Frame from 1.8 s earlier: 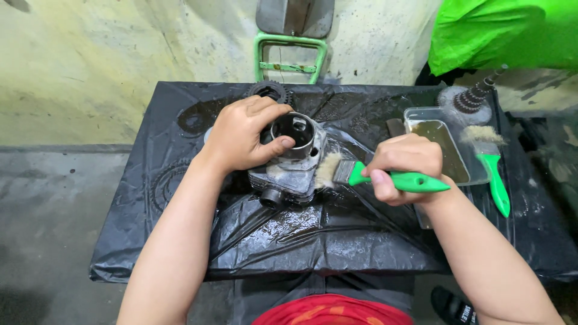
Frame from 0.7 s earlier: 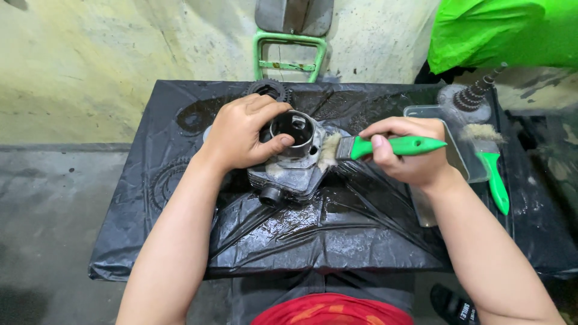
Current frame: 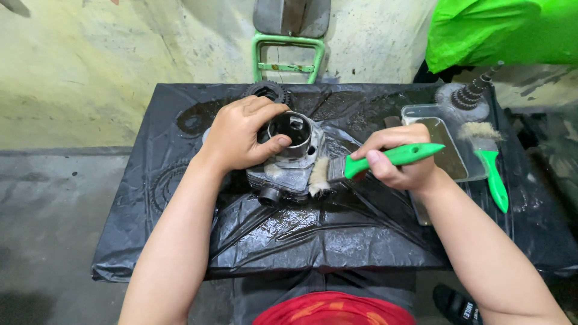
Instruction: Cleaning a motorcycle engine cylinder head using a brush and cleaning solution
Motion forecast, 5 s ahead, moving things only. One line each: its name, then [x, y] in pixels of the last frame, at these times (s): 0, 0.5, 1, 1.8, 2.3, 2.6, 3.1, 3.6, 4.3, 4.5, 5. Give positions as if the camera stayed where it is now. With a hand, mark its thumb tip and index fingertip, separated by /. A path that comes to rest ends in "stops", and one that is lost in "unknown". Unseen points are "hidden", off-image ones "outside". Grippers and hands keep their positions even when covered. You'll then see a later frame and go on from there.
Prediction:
green-handled paintbrush: [376, 161] [376, 158] [376, 158] [376, 174] [375, 173] [374, 158] [378, 156] [377, 165] [375, 150] [375, 163] [376, 167]
right hand: [368, 150]/[357, 159] [367, 145]/[357, 155] [366, 145]/[358, 154] [364, 162]/[356, 174] [365, 160]/[356, 172] [363, 151]/[358, 159] [367, 145]/[361, 160] [365, 154]/[360, 170] [367, 137]/[359, 152] [362, 150]/[354, 165] [363, 156]/[357, 168]

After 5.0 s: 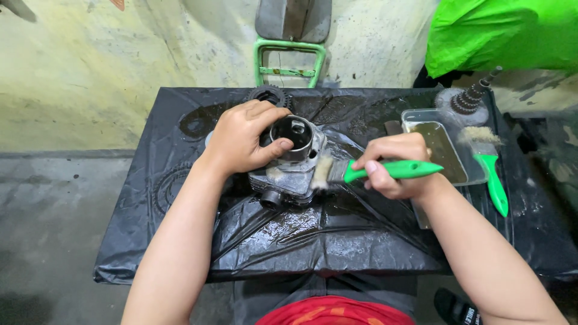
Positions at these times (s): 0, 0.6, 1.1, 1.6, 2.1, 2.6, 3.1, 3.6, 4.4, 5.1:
green-handled paintbrush: [377, 171] [378, 165] [376, 171] [378, 160] [377, 164] [374, 164] [377, 170] [375, 177] [376, 157] [377, 162]
right hand: [364, 160]/[358, 172] [366, 156]/[362, 167] [364, 162]/[360, 171] [369, 151]/[364, 161] [367, 154]/[366, 165] [364, 157]/[364, 166] [365, 161]/[363, 174] [363, 166]/[362, 178] [365, 150]/[364, 160] [366, 152]/[366, 164]

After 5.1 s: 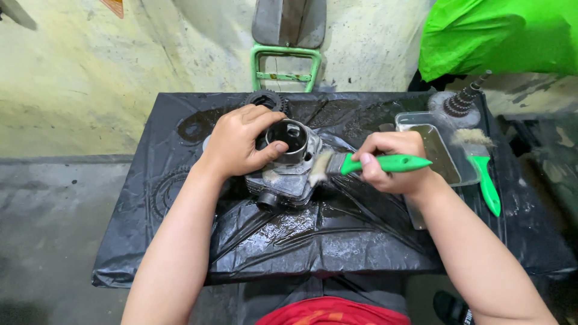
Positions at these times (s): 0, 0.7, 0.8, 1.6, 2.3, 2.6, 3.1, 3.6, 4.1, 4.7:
green-handled paintbrush: [370, 163] [363, 171] [368, 180] [369, 173] [370, 161] [369, 171] [368, 170] [369, 158] [371, 157] [369, 175]
right hand: [359, 153]/[359, 165] [353, 165]/[360, 177] [353, 172]/[358, 184] [358, 163]/[361, 175] [360, 156]/[364, 167] [358, 164]/[359, 174] [357, 161]/[360, 172] [360, 152]/[361, 160] [362, 151]/[359, 159] [355, 166]/[353, 179]

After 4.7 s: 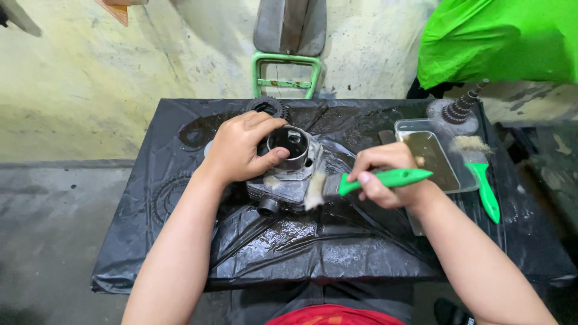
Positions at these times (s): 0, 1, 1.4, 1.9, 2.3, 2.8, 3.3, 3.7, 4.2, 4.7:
green-handled paintbrush: [369, 181] [370, 177] [369, 182] [359, 180] [368, 169] [363, 191] [365, 189] [364, 189] [369, 171] [369, 165]
right hand: [355, 172]/[354, 185] [357, 170]/[359, 180] [356, 173]/[358, 183] [344, 184]/[350, 183] [354, 165]/[356, 173] [350, 182]/[344, 192] [350, 180]/[347, 188] [349, 182]/[348, 189] [357, 164]/[356, 174] [358, 159]/[358, 169]

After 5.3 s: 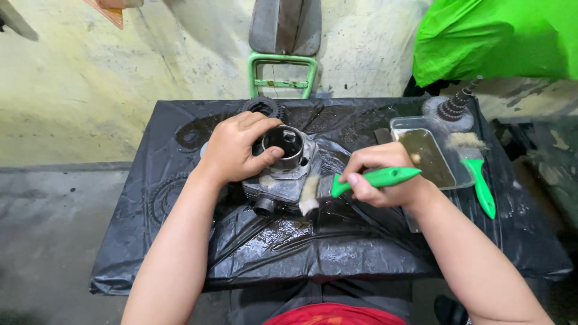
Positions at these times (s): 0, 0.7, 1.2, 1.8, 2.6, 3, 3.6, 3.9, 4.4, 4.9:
green-handled paintbrush: [360, 181] [360, 183] [362, 177] [362, 161] [364, 163] [363, 162] [359, 189] [363, 177] [360, 189] [364, 172]
right hand: [346, 170]/[350, 184] [345, 172]/[352, 183] [348, 167]/[352, 177] [350, 156]/[355, 166] [353, 156]/[358, 165] [352, 156]/[358, 166] [344, 179]/[354, 188] [348, 171]/[358, 179] [344, 181]/[354, 189] [348, 166]/[357, 173]

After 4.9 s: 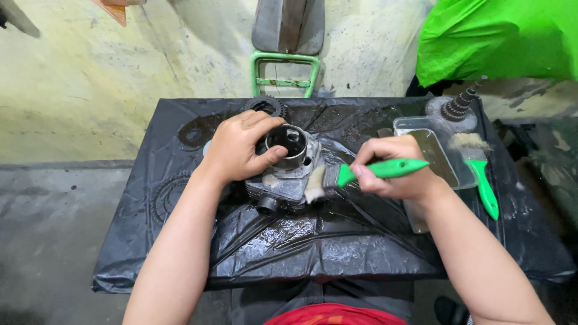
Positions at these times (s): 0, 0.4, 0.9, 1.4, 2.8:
green-handled paintbrush: [368, 172] [367, 166] [368, 165] [367, 172] [363, 191]
right hand: [352, 166]/[360, 174] [353, 160]/[359, 168] [355, 159]/[358, 169] [352, 166]/[358, 175] [345, 184]/[353, 190]

